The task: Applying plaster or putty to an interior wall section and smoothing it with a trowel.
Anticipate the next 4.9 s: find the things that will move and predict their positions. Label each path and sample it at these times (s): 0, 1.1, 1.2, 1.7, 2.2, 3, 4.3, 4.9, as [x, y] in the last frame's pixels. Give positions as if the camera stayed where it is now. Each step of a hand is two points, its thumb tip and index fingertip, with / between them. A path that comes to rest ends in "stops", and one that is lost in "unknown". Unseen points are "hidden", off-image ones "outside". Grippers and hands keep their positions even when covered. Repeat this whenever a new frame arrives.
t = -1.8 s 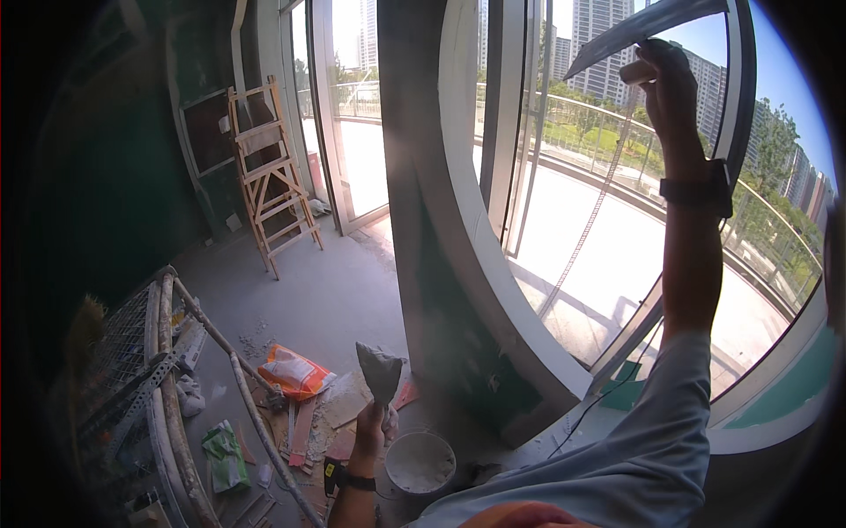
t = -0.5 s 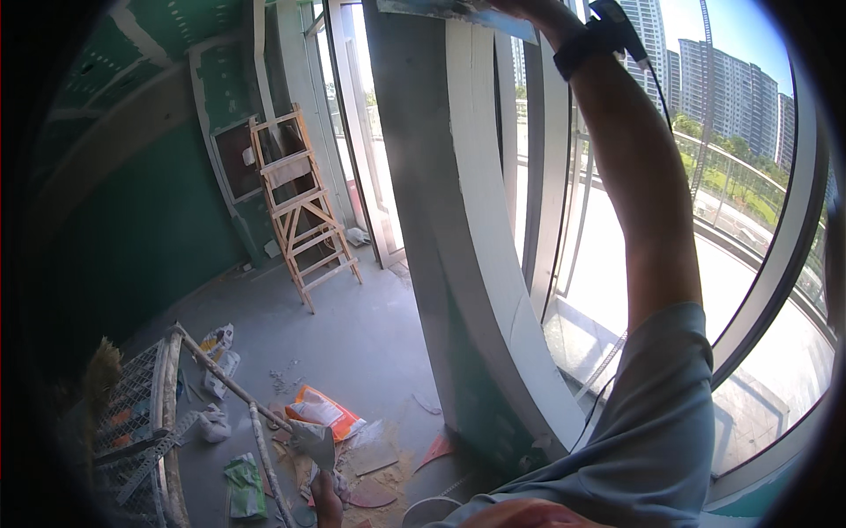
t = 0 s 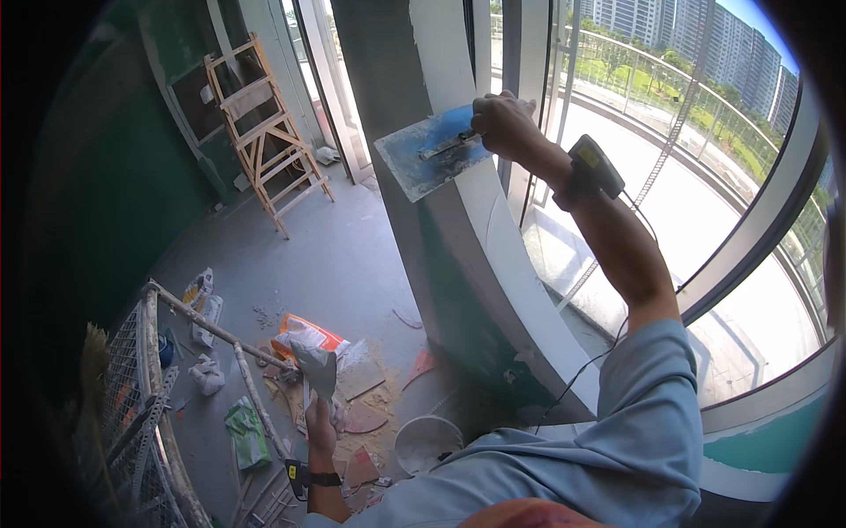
rectangular plastering trowel: [436, 149] [564, 376] [584, 366] [684, 323] [503, 370] [646, 405] [491, 381] [566, 335]
putty knife: [317, 372] [376, 411] [394, 405] [482, 362] [444, 368] [503, 340] [426, 345] [382, 323]
left hand: [318, 396]/[331, 410] [369, 439]/[381, 449] [383, 436]/[394, 444] [453, 398]/[452, 410] [428, 400]/[432, 414] [467, 381]/[467, 409] [411, 367]/[419, 346] [358, 362]/[354, 336]
right hand: [487, 128]/[483, 130] [589, 358]/[588, 358] [611, 349]/[608, 348] [711, 318]/[707, 281] [531, 377]/[526, 368] [645, 403]/[636, 369] [503, 359]/[475, 362] [574, 328]/[538, 315]

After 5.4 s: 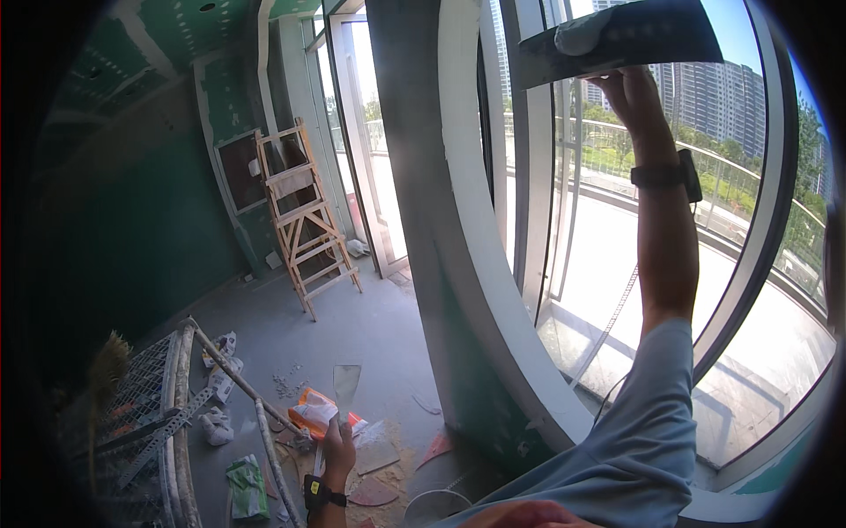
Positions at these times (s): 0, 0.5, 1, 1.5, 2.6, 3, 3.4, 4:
rectangular plastering trowel: [619, 40] outside outside [443, 109] [576, 215] [541, 216] outside [456, 54]
putty knife: [345, 389] [297, 410] [276, 406] [292, 396] [488, 318] [370, 306] [296, 330] [287, 350]
left hand: [347, 425]/[341, 415] [310, 438]/[314, 441] [293, 432]/[290, 432] [302, 427]/[306, 428] [466, 349]/[466, 372] [366, 344]/[384, 365] [303, 366]/[318, 382] [289, 382]/[305, 398]
right hand: [594, 71]/[590, 55] outside outside [474, 89]/[479, 96] [572, 237]/[546, 225] [574, 196]/[571, 195] outside [484, 41]/[486, 42]

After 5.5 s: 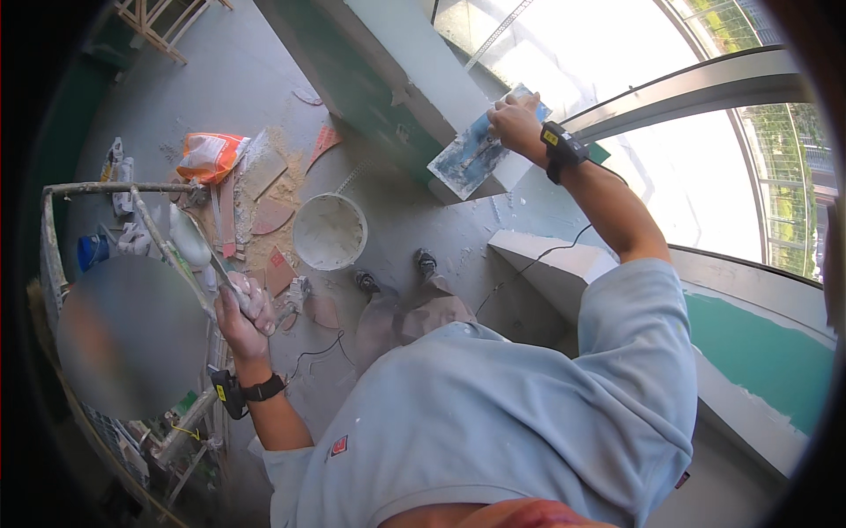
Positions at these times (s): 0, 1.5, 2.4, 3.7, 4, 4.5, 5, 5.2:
rectangular plastering trowel: [484, 145] [739, 322] [460, 224] [385, 91] [537, 154] [494, 234] [487, 201] [482, 200]
putty knife: [196, 246] [457, 193] [296, 148] [248, 199] [399, 205] [303, 203] [291, 219] [285, 214]
left hand: [218, 286]/[244, 291] [393, 242]/[412, 244] [278, 208]/[301, 228] [244, 246]/[263, 260] [351, 239]/[359, 255] [291, 246]/[302, 267] [291, 262]/[298, 281] [287, 257]/[294, 277]
right hand: [493, 128]/[496, 123] [712, 316]/[733, 295] [479, 234]/[479, 235] [405, 92]/[406, 97] [494, 190]/[484, 163] [509, 246]/[512, 239] [500, 217]/[503, 210] [497, 214]/[499, 206]

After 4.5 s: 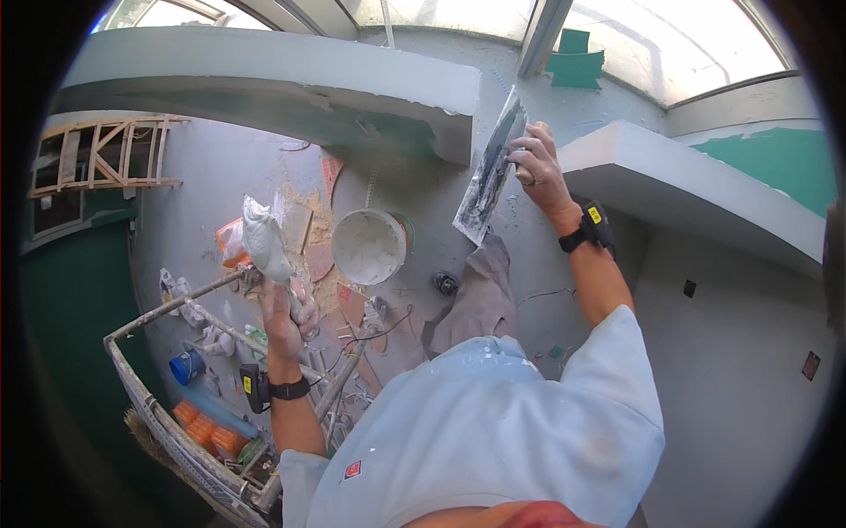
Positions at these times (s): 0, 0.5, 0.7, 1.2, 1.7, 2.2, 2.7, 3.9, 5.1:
rectangular plastering trowel: [490, 168] [471, 140] [466, 141] [483, 178] [633, 153] [438, 176] [479, 51] [493, 63] [382, 73]
putty knife: [267, 244] [281, 261] [272, 259] [261, 248] [368, 235] [239, 308] [232, 313] [209, 259] [220, 248]
left hand: [273, 285]/[298, 297] [295, 296]/[313, 310] [288, 294]/[308, 308] [286, 282]/[306, 299] [339, 287]/[365, 281] [257, 347]/[286, 344] [249, 343]/[272, 342] [220, 280]/[241, 286] [227, 267]/[250, 274]
right hand: [516, 171]/[510, 162] [496, 148]/[490, 138] [492, 146]/[484, 137] [507, 174]/[505, 167] [598, 165]/[602, 147] [465, 195]/[460, 192] [510, 9]/[526, 27] [480, 40]/[504, 51] [377, 53]/[393, 57]

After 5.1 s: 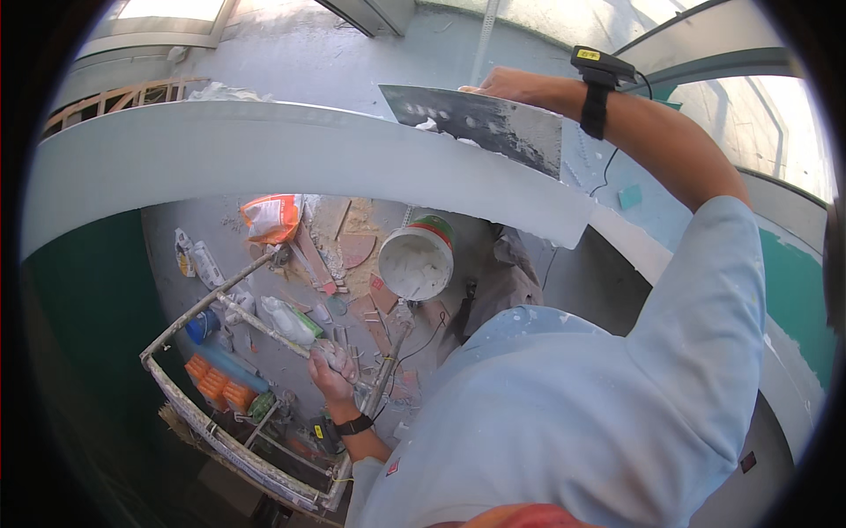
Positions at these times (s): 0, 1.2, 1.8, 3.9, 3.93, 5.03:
rectangular plastering trowel: [476, 128] hidden [367, 503] [601, 380] [602, 384] [594, 359]
putty knife: [291, 325] [244, 354] [298, 427] [305, 333] [306, 328] hidden
left hand: [306, 350]/[327, 350] [263, 375]/[286, 363] [300, 431]/[325, 421] [332, 349]/[330, 340] [334, 345]/[331, 337] [471, 229]/[472, 225]

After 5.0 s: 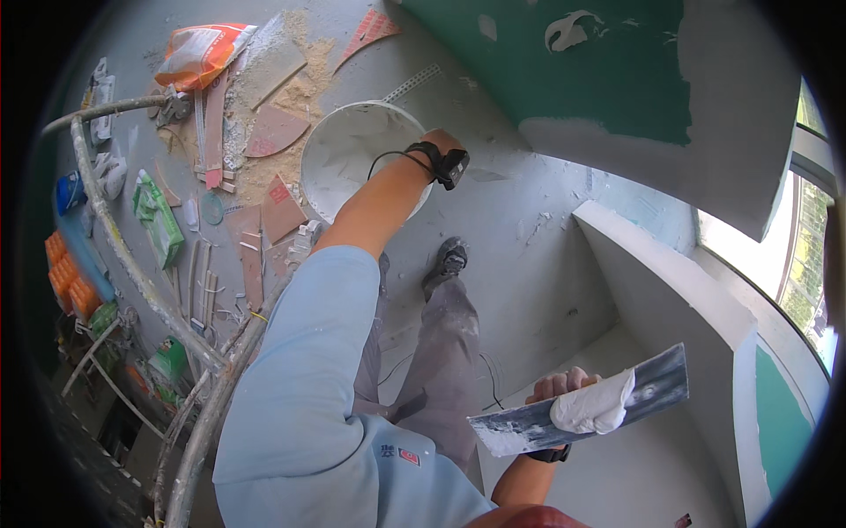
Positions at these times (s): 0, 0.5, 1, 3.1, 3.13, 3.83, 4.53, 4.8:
rectangular plastering trowel: [584, 404] [583, 389] [580, 341] [771, 276] [776, 270] hidden hidden outside
putty knife: hidden hidden hidden [323, 26] [321, 28] [348, 31] [368, 41] [346, 30]
plaster bucket: [364, 161] [370, 164] [320, 136] [273, 70] stops
left hand: [450, 164]/[450, 161] [460, 161]/[457, 159] [250, 114]/[257, 126] [324, 60]/[326, 72] [322, 62]/[324, 72] [349, 66]/[348, 67] [363, 68]/[358, 63] [343, 65]/[339, 66]
right hand: [602, 384]/[575, 396] [607, 366]/[581, 379] [604, 316]/[570, 338] [754, 288]/[760, 275] [754, 286]/[759, 275] unknown

